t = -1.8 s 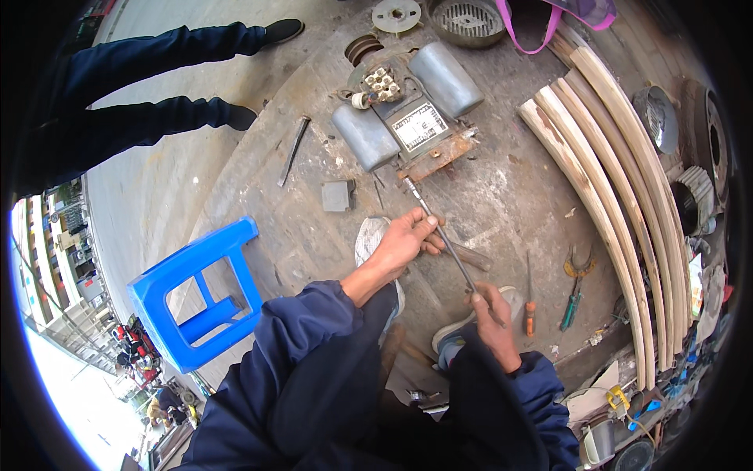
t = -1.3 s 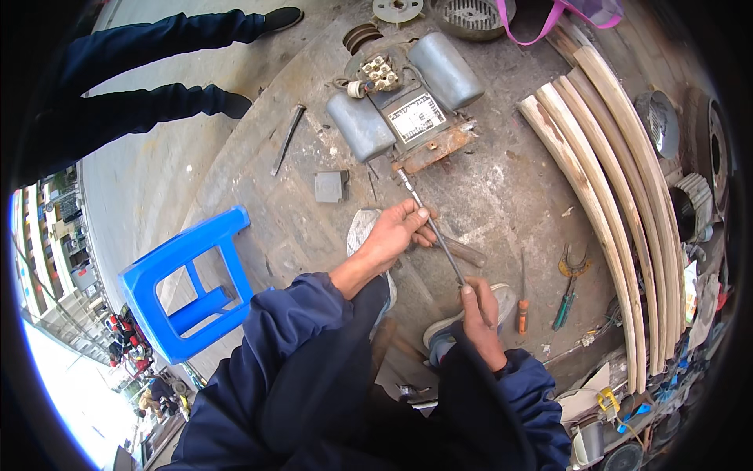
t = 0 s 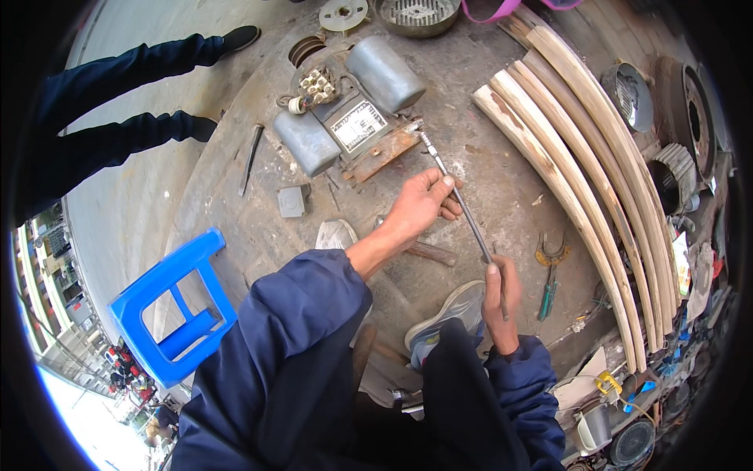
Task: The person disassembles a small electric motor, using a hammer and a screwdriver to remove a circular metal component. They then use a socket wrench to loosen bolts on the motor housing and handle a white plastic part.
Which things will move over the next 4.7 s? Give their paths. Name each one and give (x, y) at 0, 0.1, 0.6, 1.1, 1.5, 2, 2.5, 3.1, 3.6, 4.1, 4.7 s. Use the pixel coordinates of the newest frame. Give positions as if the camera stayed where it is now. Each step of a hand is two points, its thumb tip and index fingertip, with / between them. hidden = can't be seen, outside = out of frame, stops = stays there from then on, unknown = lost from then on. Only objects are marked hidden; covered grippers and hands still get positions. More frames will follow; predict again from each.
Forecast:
T-handle socket wrench: (465, 210) (465, 206) (471, 202) (466, 201) (464, 199) (466, 200) (470, 197) (467, 206) (522, 266) (521, 262) (519, 259)
left hand: (451, 178)/(459, 189) (452, 174)/(459, 185) (459, 175)/(467, 186) (453, 173)/(459, 184) (453, 172)/(460, 183) (452, 173)/(460, 182) (454, 168)/(463, 176) (452, 177)/(459, 186) (440, 243)/(449, 243) (272, 167)/(287, 161) (306, 108)/(323, 105)
right hand: (493, 266)/(490, 260) (493, 263)/(490, 257) (503, 264)/(502, 255) (496, 262)/(495, 254) (494, 262)/(494, 253) (496, 262)/(495, 252) (501, 256)/(502, 246) (490, 263)/(492, 256) (530, 301)/(526, 304) (512, 262)/(509, 261) (417, 166)/(410, 165)

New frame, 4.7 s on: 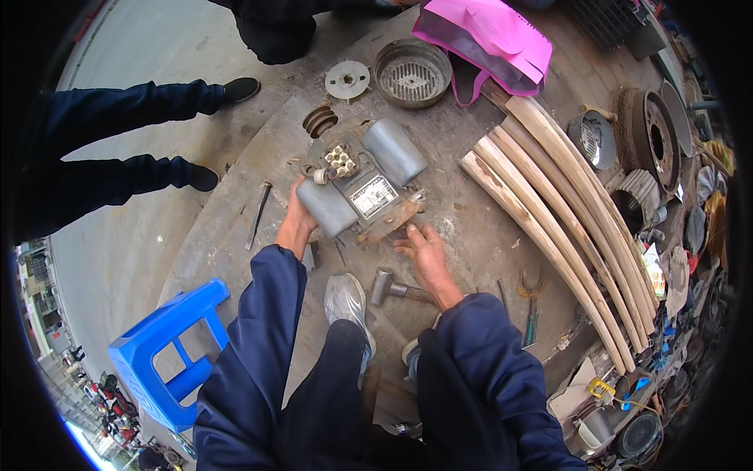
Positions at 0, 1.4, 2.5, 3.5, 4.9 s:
white plastic fan wheel: (347, 79) (347, 79) (347, 79) (347, 79) (388, 104)
small tan curved shim: (328, 100) (328, 100) (328, 100) (308, 90) (347, 115)
left hand: (311, 170)/(327, 167) (312, 123)/(321, 127) (281, 158)/(284, 162) (313, 101)/(315, 91) (380, 116)/(369, 119)
right hand: (412, 223)/(405, 222) (428, 216)/(423, 235) (425, 195)/(423, 203) unknown

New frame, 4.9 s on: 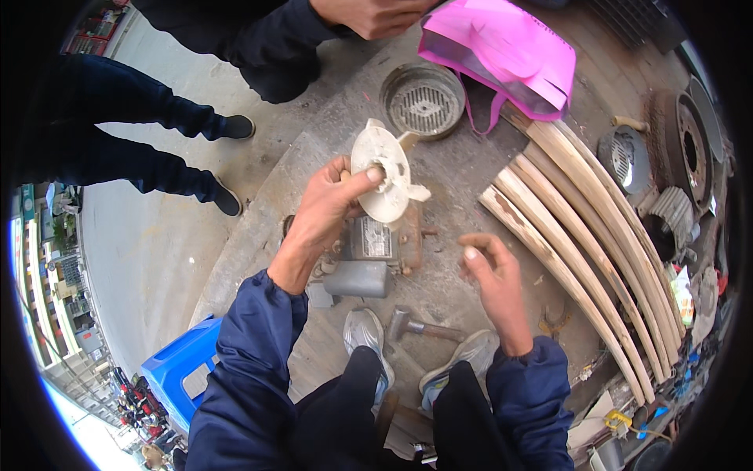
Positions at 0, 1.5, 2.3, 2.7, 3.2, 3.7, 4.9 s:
white plastic fan wheel: (381, 173) (462, 306) (454, 305) (451, 306) stops
small tan curved shim: (346, 177) (434, 305) (446, 315) (444, 308) (443, 304) stops
left hand: (382, 173)/(375, 171) (430, 307)/(438, 299) (438, 313)/(448, 303) (443, 313)/(441, 299) (443, 313)/(440, 299) (444, 311)/(440, 298) (446, 304)/(446, 293)
right hand: (469, 254)/(464, 244) (470, 314)/(471, 299) (462, 315)/(465, 298) (457, 319)/(462, 300) stops

